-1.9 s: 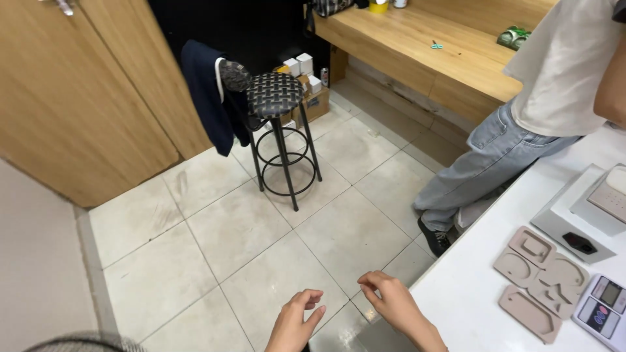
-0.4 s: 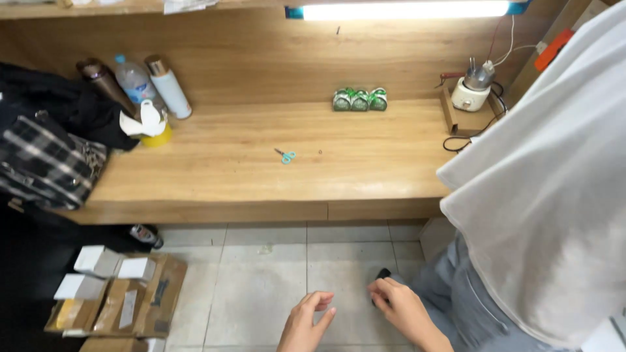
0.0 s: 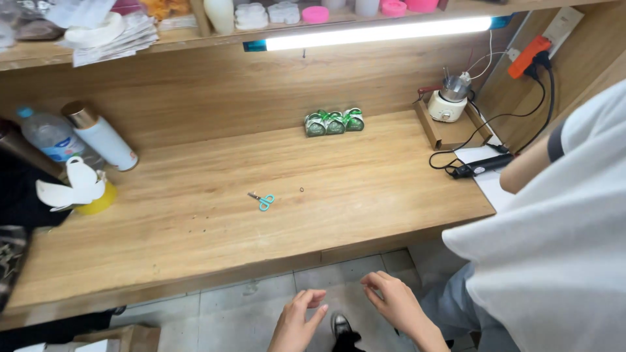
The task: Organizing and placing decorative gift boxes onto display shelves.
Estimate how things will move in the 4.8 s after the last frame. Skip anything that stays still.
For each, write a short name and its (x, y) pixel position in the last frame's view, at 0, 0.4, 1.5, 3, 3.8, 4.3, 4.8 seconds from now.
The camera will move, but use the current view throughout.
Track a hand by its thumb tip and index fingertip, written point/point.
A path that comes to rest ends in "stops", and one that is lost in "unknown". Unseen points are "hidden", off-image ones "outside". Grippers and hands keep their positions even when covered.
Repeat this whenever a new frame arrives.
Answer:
small green and white leaf-print gift box with green ribbon: (314, 124) (314, 124) (309, 130) outside outside hidden hidden
left hand: (325, 306)/(322, 294) (322, 202)/(317, 193) (307, 201)/(300, 195) outside outside unknown
right hand: (366, 290)/(365, 285) (349, 185)/(349, 182) (312, 125)/(311, 122) outside outside unknown

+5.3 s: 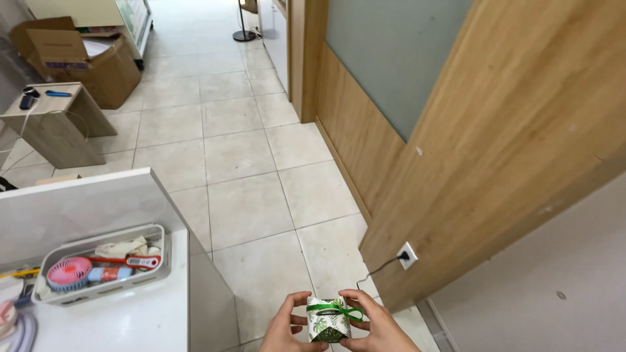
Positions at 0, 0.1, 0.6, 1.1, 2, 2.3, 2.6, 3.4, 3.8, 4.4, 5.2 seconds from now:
small green and white leaf-print gift box with green ribbon: (328, 320) (319, 292) (288, 188) (281, 119) (261, 55) (259, 38) (261, 21) (281, 10) (291, 21) (296, 27) (297, 27)
left hand: (325, 345)/(309, 295) (315, 308)/(300, 268) (279, 177)/(269, 161) (277, 101)/(266, 94) (254, 31)/(250, 31) (255, 20)/(250, 18) (252, 17)/(249, 18) outside outside/(283, 3) (280, 7)/(288, 11) (266, 28)/(268, 33)
right hand: (341, 341)/(336, 294) (329, 301)/(325, 264) (285, 167)/(287, 142) (278, 81)/(277, 80) (254, 17)/(254, 17) (254, 0)/(255, 1) outside outside outside (292, 4)/(295, 3) (258, 17)/(262, 22)

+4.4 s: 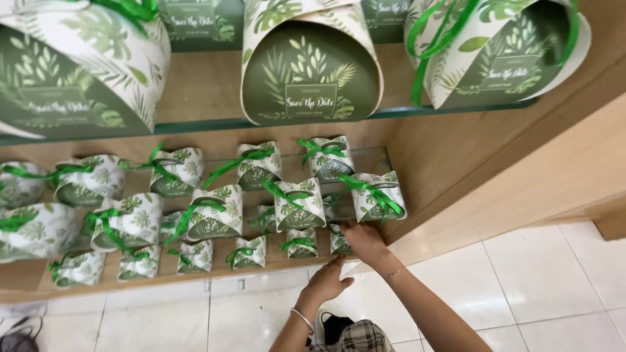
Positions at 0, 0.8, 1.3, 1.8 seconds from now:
left hand: (353, 280)/(343, 254) (344, 330)/(347, 324) outside outside
right hand: (355, 239)/(342, 227) outside/(408, 351) outside outside

